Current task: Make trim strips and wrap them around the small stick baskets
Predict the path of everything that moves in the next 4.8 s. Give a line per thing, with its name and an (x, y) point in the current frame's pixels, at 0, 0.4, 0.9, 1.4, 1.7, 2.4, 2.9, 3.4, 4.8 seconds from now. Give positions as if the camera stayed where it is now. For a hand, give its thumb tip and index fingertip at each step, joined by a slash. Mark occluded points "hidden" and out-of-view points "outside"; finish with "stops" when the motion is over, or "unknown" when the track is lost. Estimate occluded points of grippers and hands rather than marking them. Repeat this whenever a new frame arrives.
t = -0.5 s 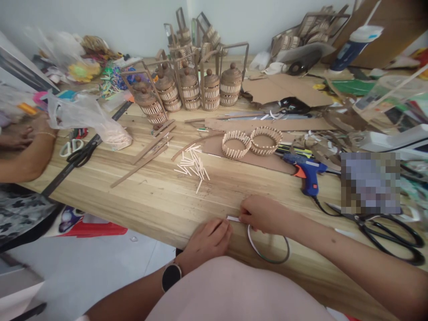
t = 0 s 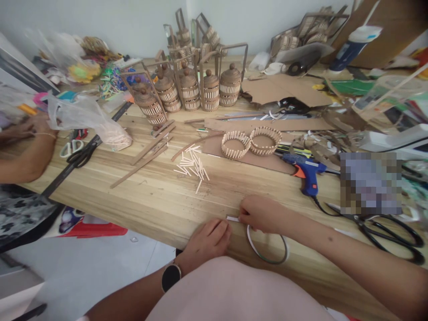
thin roll of double-sided tape: (267, 243) (267, 243) (268, 241) (276, 240) (276, 244) (280, 236) (282, 239) (291, 243) (346, 164)
long brown cardboard trim strip: (234, 219) (235, 219) (240, 220) (244, 221) (246, 226) (300, 222) (309, 225) (302, 216) (308, 214)
left hand: (227, 238)/(229, 227) (226, 237)/(230, 227) (231, 230)/(237, 220) (232, 229)/(235, 227) (237, 218)/(232, 221) (251, 234)/(251, 239) (256, 233)/(254, 238) (247, 213)/(244, 220) (301, 274)/(305, 287)
right hand: (245, 217)/(251, 230) (246, 216)/(252, 230) (246, 215)/(254, 234) (255, 218)/(260, 233) (252, 225)/(256, 234) (268, 228)/(260, 234) (274, 232)/(266, 238) (283, 236)/(285, 247) (322, 168)/(327, 159)

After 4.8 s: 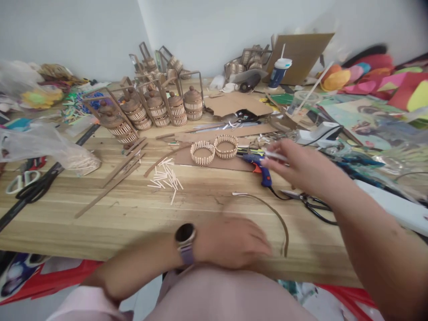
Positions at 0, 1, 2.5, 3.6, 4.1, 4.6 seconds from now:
thin roll of double-sided tape: (277, 157) (267, 197) hidden (257, 224) stops
long brown cardboard trim strip: (262, 202) (258, 199) (273, 218) (267, 220) stops
left hand: (262, 255)/(268, 266) (223, 225)/(218, 224) (211, 222)/(225, 213) (218, 229)/(225, 223) (219, 228)/(228, 218) (222, 229)/(230, 221)
right hand: (263, 162)/(267, 155) (264, 199)/(261, 191) unknown

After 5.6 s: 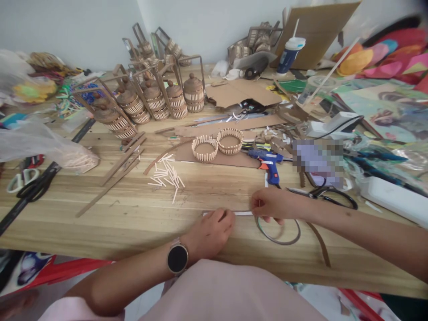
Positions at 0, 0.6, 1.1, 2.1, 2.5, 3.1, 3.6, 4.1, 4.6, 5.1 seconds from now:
thin roll of double-sided tape: (278, 225) (277, 227) (276, 229) (266, 216) (278, 216) (296, 208) (309, 202) (279, 212) (290, 211) (301, 226)
long brown cardboard trim strip: (271, 215) (271, 216) (270, 216) (250, 210) (248, 176) (253, 216) (253, 216) (250, 216) (254, 219) (255, 221)
left hand: (228, 228)/(230, 222) (226, 228)/(231, 221) (233, 226)/(240, 218) (245, 213)/(245, 221) (231, 188)/(231, 196) (220, 210)/(222, 214) (226, 217)/(227, 221) (235, 214)/(230, 218) (228, 219)/(226, 225) (225, 228)/(228, 228)
right hand: (259, 215)/(261, 220) (259, 217)/(263, 221) (257, 217)/(263, 222) (254, 211)/(254, 216) (277, 214)/(274, 214) (286, 211)/(280, 198) (300, 210)/(296, 202) (272, 210)/(269, 200) (283, 212)/(272, 196) (294, 220)/(289, 224)

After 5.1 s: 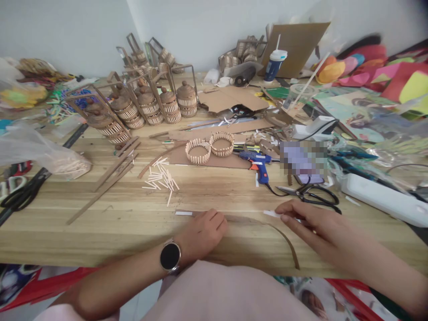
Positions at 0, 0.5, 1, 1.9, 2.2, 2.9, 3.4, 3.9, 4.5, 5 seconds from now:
thin roll of double-sided tape: (288, 220) (299, 247) (272, 230) (256, 227) (256, 227) (255, 227) (254, 227) (260, 228) (271, 224) (275, 226)
long brown cardboard trim strip: (247, 219) (245, 222) (237, 213) stops
right hand: (281, 215)/(278, 219) (280, 234)/(283, 242) (257, 220)/(258, 224) (241, 213)/(239, 218) (241, 212)/(239, 219) (239, 213)/(238, 217) (240, 213)/(240, 220) (240, 211)/(240, 216) (249, 211)/(248, 214) (250, 210)/(254, 216)

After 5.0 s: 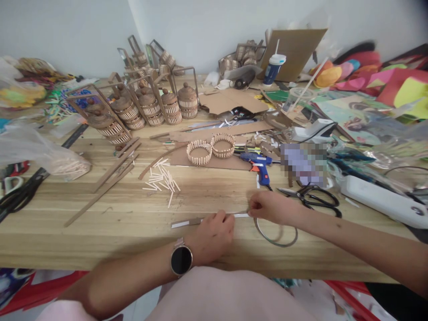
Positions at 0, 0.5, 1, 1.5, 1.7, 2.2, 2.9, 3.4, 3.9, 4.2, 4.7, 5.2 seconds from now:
thin roll of double-sided tape: (276, 227) (276, 225) (274, 225) (275, 225) (274, 225) (266, 217) (298, 228) (287, 216) (303, 221) (311, 218) (286, 229) (288, 229)
long brown cardboard trim strip: (235, 215) (236, 215) (240, 215) (241, 214) (243, 213) (244, 204) (238, 187) (244, 212) (235, 221) (226, 220) stops
left hand: (226, 230)/(226, 234) (226, 232)/(225, 234) (233, 225)/(233, 228) (236, 217)/(234, 220) (242, 214)/(242, 217) (243, 209)/(241, 215) (242, 203)/(238, 211) (236, 221)/(238, 222) (232, 218)/(232, 222) (236, 213)/(233, 220) (281, 223)/(277, 215) (282, 229)/(270, 220)
right hand: (252, 212)/(256, 217) (252, 211)/(256, 217) (253, 211)/(254, 215) (253, 211)/(255, 217) (256, 211)/(254, 218) (254, 210)/(252, 214) (289, 221)/(288, 221) (277, 218)/(272, 205) (287, 223)/(282, 214) (305, 213)/(301, 204) (277, 223)/(271, 211) (278, 228)/(269, 199)

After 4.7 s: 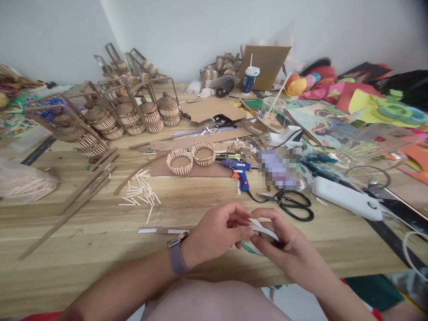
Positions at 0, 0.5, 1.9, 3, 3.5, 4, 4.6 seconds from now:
thin roll of double-sided tape: (260, 237) (262, 236) (271, 248) (263, 198) (254, 197) (252, 201) (252, 201)
long brown cardboard trim strip: (201, 233) (201, 233) (212, 234) (207, 232) stops
left hand: (255, 231)/(252, 223) (256, 239)/(246, 229) (223, 246)/(223, 246) (195, 287)/(192, 276) unknown
right hand: (251, 231)/(247, 219) (254, 236)/(246, 206) (250, 237)/(254, 241) (274, 206)/(272, 207) (245, 209)/(245, 198) (239, 205)/(248, 205) (202, 233)/(200, 229)

